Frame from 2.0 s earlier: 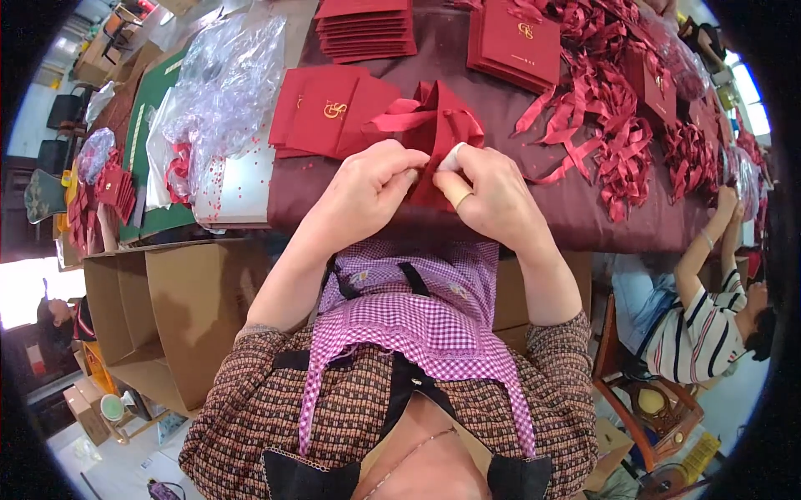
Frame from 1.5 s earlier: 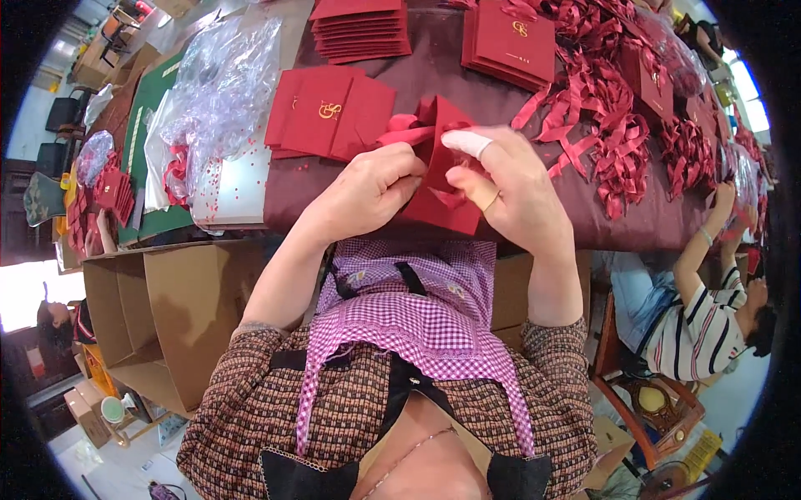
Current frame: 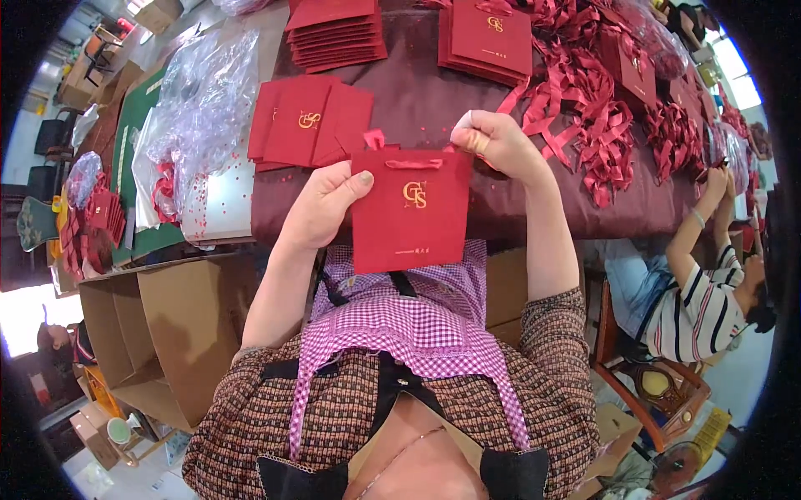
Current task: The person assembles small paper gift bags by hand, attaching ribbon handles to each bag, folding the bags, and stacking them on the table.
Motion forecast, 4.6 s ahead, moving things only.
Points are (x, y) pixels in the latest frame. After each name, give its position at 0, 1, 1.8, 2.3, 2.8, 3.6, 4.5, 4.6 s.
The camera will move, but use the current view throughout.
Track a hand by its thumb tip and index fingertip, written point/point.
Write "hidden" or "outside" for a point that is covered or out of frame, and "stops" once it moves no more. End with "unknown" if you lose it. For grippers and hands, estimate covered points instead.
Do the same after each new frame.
red paper gift bag with gold logo: (411, 210) (424, 98) (483, 26) (490, 27) stops
red paper gift bag with gold logo: (325, 122) (325, 122) (339, 128) (385, 146) (405, 166) (402, 195) (416, 200) (421, 193)
red paper gift bag with gold logo: hidden hidden hidden (330, 111) (347, 116) (344, 126) stops
red satin ribbon: hidden hidden (517, 162) (507, 156) (516, 157) (496, 147) stops
left hand: (369, 175)/(389, 175) (335, 113)/(359, 108) (302, 119)/(275, 117) (351, 141)/(329, 129) (368, 150)/(353, 139) (378, 157)/(376, 142) (389, 161)/(393, 145) (392, 160)/(399, 145)
right hand: (452, 138)/(453, 145) (473, 126)/(444, 95) (491, 61)/(498, 28) (479, 163)/(487, 143) (466, 147)/(472, 139) (410, 160)/(412, 152) (409, 161)/(414, 158) (415, 157)/(421, 153)

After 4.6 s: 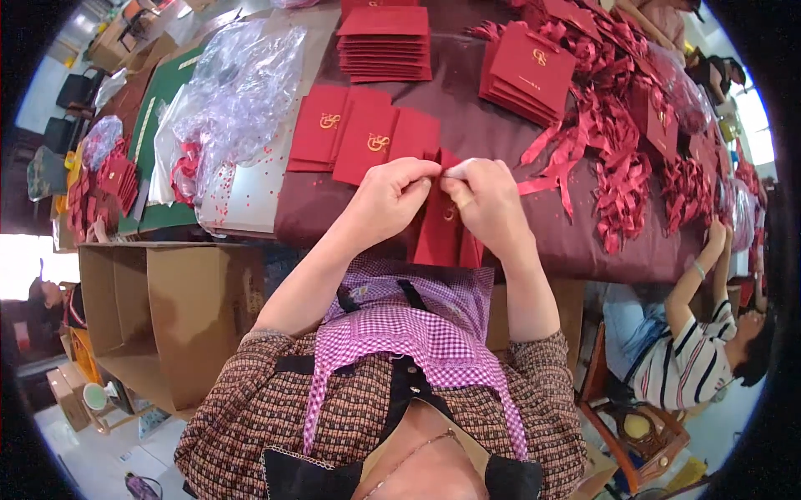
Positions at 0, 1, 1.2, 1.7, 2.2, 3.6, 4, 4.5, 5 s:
red paper gift bag with gold logo: (447, 219) (433, 240) (431, 239) (434, 225) (437, 212) (441, 176) (446, 173) (446, 173) (461, 173)
red satin ribbon: (526, 187) (458, 204) (456, 204) (443, 178) (454, 176) (446, 151) (444, 148) (445, 151) (459, 152)
left hand: (426, 183)/(434, 169) (423, 183)/(427, 187) (415, 177)/(420, 181) (357, 142)/(356, 137) (396, 193)/(386, 189) (397, 166)/(393, 164) (405, 181)/(409, 167) (410, 193)/(415, 174) (409, 197)/(421, 185)
right hand: (449, 184)/(454, 181) (447, 181)/(444, 177) (449, 183)/(447, 181) (461, 166)/(457, 167) (500, 170)/(493, 154) (487, 217)/(488, 208) (437, 203)/(440, 197) stops

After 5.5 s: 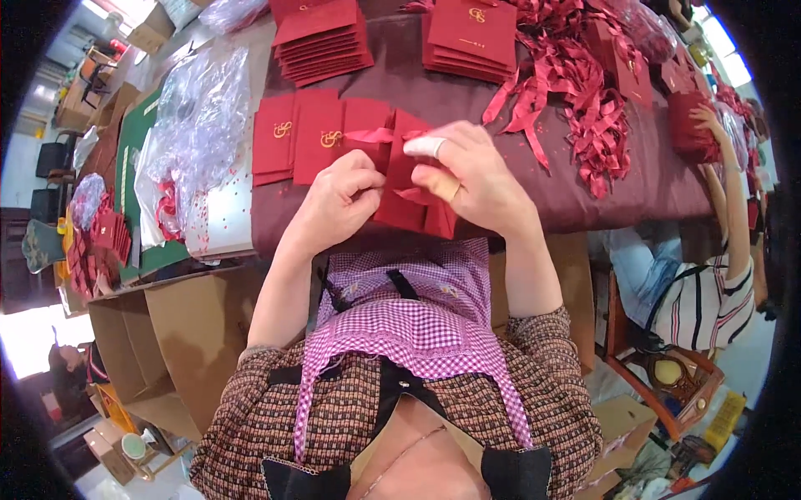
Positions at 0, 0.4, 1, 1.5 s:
red paper gift bag with gold logo: (417, 177) (416, 245) (402, 237) (395, 193)
red satin ribbon: (403, 137) (414, 223) (384, 182) (325, 140)
left hand: (377, 191)/(380, 183) (375, 205)/(386, 203) (368, 171)/(390, 170) (342, 161)/(346, 153)
right hand: (417, 182)/(413, 158) (414, 199)/(415, 195) (419, 200)/(418, 195) (488, 123)/(482, 110)

